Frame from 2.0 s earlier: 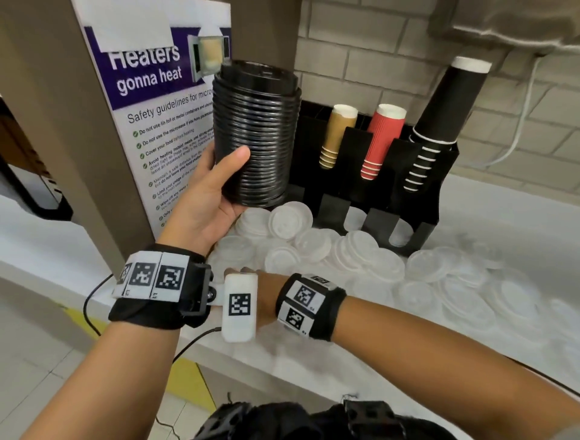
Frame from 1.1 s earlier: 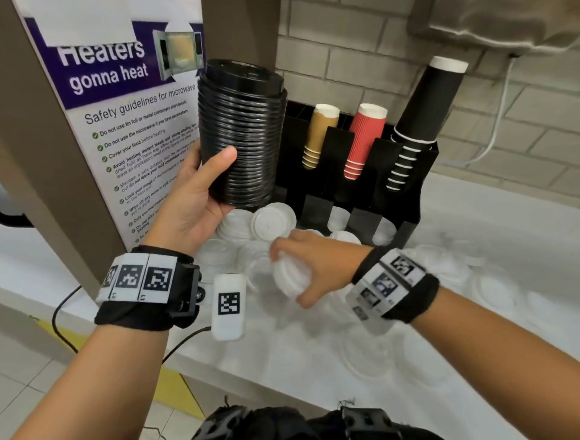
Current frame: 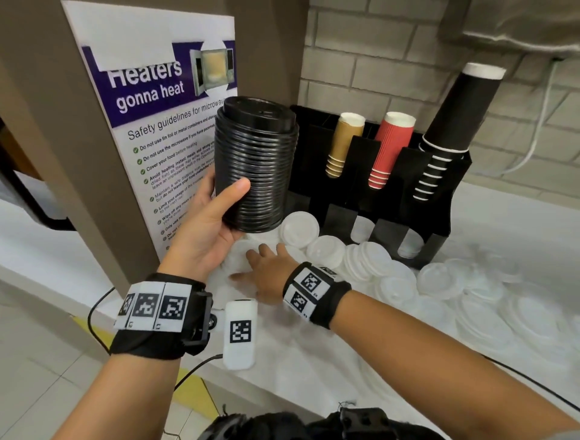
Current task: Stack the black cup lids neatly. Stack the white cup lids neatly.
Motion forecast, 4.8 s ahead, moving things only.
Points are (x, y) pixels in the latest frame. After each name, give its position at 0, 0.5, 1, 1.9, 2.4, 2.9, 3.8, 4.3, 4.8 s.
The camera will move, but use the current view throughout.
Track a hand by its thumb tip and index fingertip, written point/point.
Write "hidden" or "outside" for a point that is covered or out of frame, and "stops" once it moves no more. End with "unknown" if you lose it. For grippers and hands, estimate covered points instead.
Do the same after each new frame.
stack of black cup lids: (256, 163) (296, 173) (309, 236) (238, 290) (238, 295) (224, 287) (224, 274) stops
left hand: (246, 183)/(241, 159) (287, 191)/(279, 171) (316, 256)/(298, 174) (238, 271)/(223, 240) (252, 268)/(242, 247) (237, 251)/(227, 251) (319, 233)/(326, 231) (317, 249)/(325, 245) (319, 243)/(327, 239)
right hand: (252, 294)/(227, 275) (310, 232)/(307, 183) (318, 273)/(300, 228) (258, 314)/(252, 268) (255, 320)/(259, 293) (242, 316)/(248, 286) (349, 186)/(351, 186) unknown

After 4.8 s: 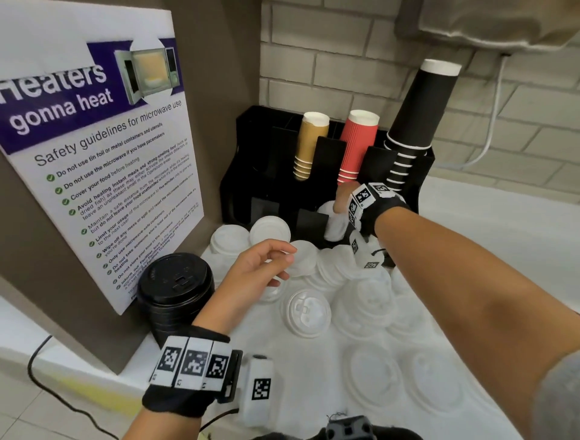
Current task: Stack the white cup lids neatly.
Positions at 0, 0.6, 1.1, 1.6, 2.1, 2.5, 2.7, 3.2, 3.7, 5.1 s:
stack of white cup lids: (333, 220) (297, 265) (310, 293) (286, 295) (288, 295) (297, 299) (293, 297) (284, 275) (209, 221) (220, 238)
white cup lid: (372, 375) (372, 375) (372, 375) (372, 375) (363, 381) (325, 286) (304, 292) hidden hidden hidden
white cup lid: hidden hidden hidden hidden hidden hidden hidden hidden (259, 278) (272, 238)
left hand: (289, 256)/(298, 252) (283, 243)/(295, 233) (287, 257)/(321, 262) (262, 259)/(291, 258) (264, 259)/(298, 253) (283, 260)/(314, 254) (273, 257)/(311, 260) (273, 244)/(293, 236) (182, 189)/(213, 181) (214, 208)/(229, 192)
right hand: (340, 203)/(343, 196) (321, 260)/(312, 249) (293, 317)/(300, 261) (345, 326)/(339, 293) (379, 412)/(339, 349) (324, 306)/(315, 249) (302, 318)/(288, 258) (293, 277)/(292, 225) (257, 309)/(244, 255) (272, 250)/(262, 217)

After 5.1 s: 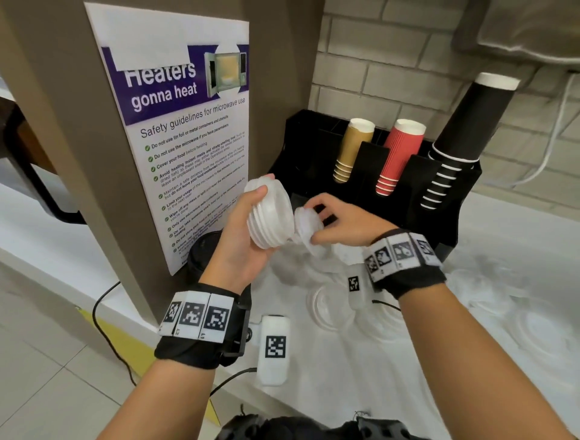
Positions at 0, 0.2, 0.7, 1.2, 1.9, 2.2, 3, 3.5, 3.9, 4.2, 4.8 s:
stack of white cup lids: (269, 213) (287, 222) (294, 224) (248, 189) (251, 187) (243, 186) (286, 212) (270, 200) (255, 181) (253, 178) (280, 197)
white cup lid: (308, 230) (320, 213) (308, 224) hidden hidden hidden hidden hidden hidden hidden hidden
white cup lid: hidden hidden hidden (254, 253) (259, 258) (257, 254) (301, 210) hidden hidden hidden hidden
white cup lid: hidden hidden hidden hidden hidden hidden hidden hidden (258, 237) (254, 240) (324, 195)
left hand: (265, 191)/(278, 180) (289, 200)/(299, 185) (303, 203)/(305, 191) (250, 169)/(257, 159) (256, 167)/(259, 158) (244, 165)/(251, 159) (293, 192)/(289, 176) (280, 185)/(273, 170) (261, 166)/(259, 153) (259, 163)/(256, 149) (287, 182)/(283, 166)
right hand: (308, 240)/(302, 209) (322, 229)/(317, 182) (304, 245)/(304, 187) (252, 275)/(235, 242) (264, 282)/(242, 244) (259, 273)/(240, 241) (301, 226)/(297, 178) (306, 177)/(307, 155) (258, 249)/(263, 224) (256, 253)/(264, 236) (324, 196)/(321, 169)

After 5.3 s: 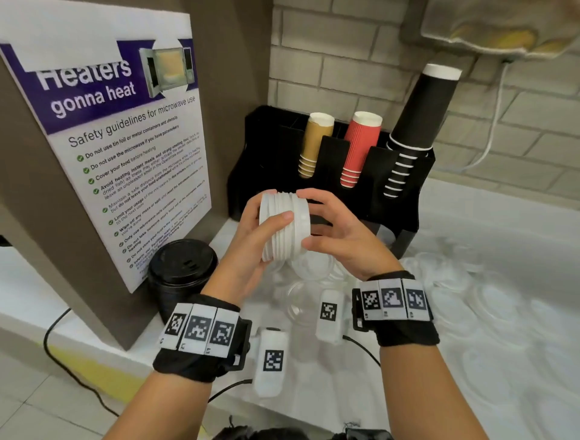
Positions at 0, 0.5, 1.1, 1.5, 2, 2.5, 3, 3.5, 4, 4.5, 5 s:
stack of white cup lids: (283, 226) (258, 214) (214, 186) (211, 180) (279, 221) (296, 232) (272, 218) (256, 213) (251, 215) (247, 212) (234, 203)
white cup lid: hidden hidden (223, 247) (254, 236) (313, 214) (314, 232) hidden hidden hidden hidden hidden
translucent white cup lid: hidden hidden hidden hidden hidden hidden (304, 254) (304, 254) (291, 253) (297, 253) hidden
left hand: (288, 212)/(281, 190) (265, 203)/(257, 179) (219, 173)/(213, 154) (218, 166)/(213, 147) (288, 211)/(282, 189) (304, 225)/(296, 198) (277, 209)/(273, 188) (259, 202)/(257, 185) (253, 205)/(249, 184) (252, 202)/(244, 182) (235, 191)/(230, 172)
right hand: (300, 241)/(298, 194) (289, 201)/(287, 177) (224, 264)/(213, 235) (217, 231)/(222, 203) (315, 228)/(308, 189) (314, 250)/(314, 198) (324, 232)/(316, 226) (285, 230)/(278, 220) (295, 274)/(290, 236) (284, 220)/(285, 207) (292, 329)/(279, 279)

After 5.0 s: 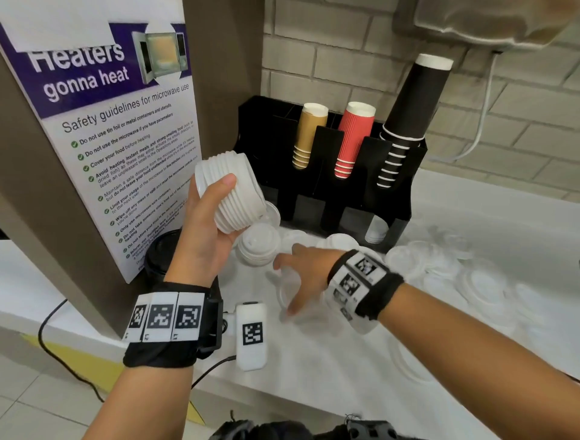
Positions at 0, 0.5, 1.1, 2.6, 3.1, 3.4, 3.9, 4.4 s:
stack of white cup lids: (230, 191) (228, 188) (235, 194) (288, 221) (263, 211) (257, 211) (264, 209) (254, 206)
small white cup lid: (291, 290) (271, 270) (256, 282) hidden hidden hidden hidden hidden
small white cup lid: hidden hidden hidden (348, 249) (320, 254) (320, 252) (318, 253) (306, 237)
left hand: (232, 178)/(225, 161) (231, 174)/(227, 160) (237, 183)/(231, 165) (304, 224)/(287, 194) (275, 209)/(264, 182) (267, 207)/(259, 183) (277, 207)/(264, 182) (266, 204)/(254, 175)
right hand: (288, 316)/(275, 268) (268, 289)/(258, 254) (259, 304)/(255, 266) (346, 212)/(347, 178) (322, 268)/(313, 236) (326, 266)/(316, 233) (328, 272)/(313, 236) (309, 248)/(299, 222)

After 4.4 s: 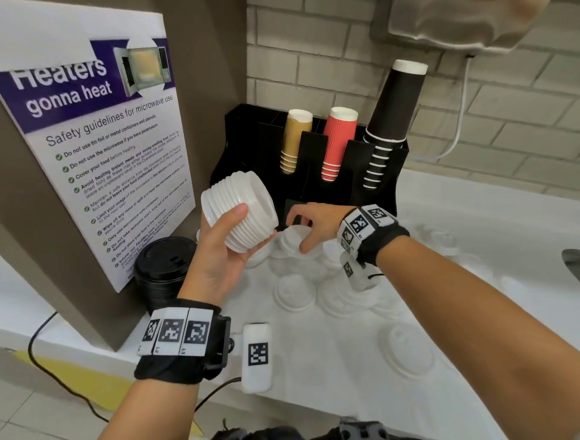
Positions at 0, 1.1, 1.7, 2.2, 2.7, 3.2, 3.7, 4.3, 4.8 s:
stack of white cup lids: (239, 211) (237, 215) (286, 244) (310, 250) (324, 297) (328, 325) (307, 318) stops
small white cup lid: (295, 240) (282, 235) hidden hidden hidden hidden hidden hidden hidden
white cup lid: hidden (305, 246) (316, 231) (329, 247) hidden hidden hidden hidden hidden
small white cup lid: hidden hidden hidden hidden hidden (354, 282) (354, 282) (347, 280) (325, 255)
left hand: (248, 209)/(241, 182) (257, 217)/(241, 188) (294, 240)/(288, 220) (310, 242)/(309, 230) (333, 273)/(322, 281) (336, 300)/(330, 305) (314, 314)/(301, 275) (303, 339)/(307, 276) (301, 337)/(303, 281)
right hand: (298, 251)/(289, 226) (299, 254)/(293, 220) (324, 234)/(315, 207) (328, 256)/(333, 224) (329, 314)/(337, 264) (331, 342)/(336, 287) (330, 302)/(331, 270) (353, 307)/(340, 263) (326, 281)/(313, 243)

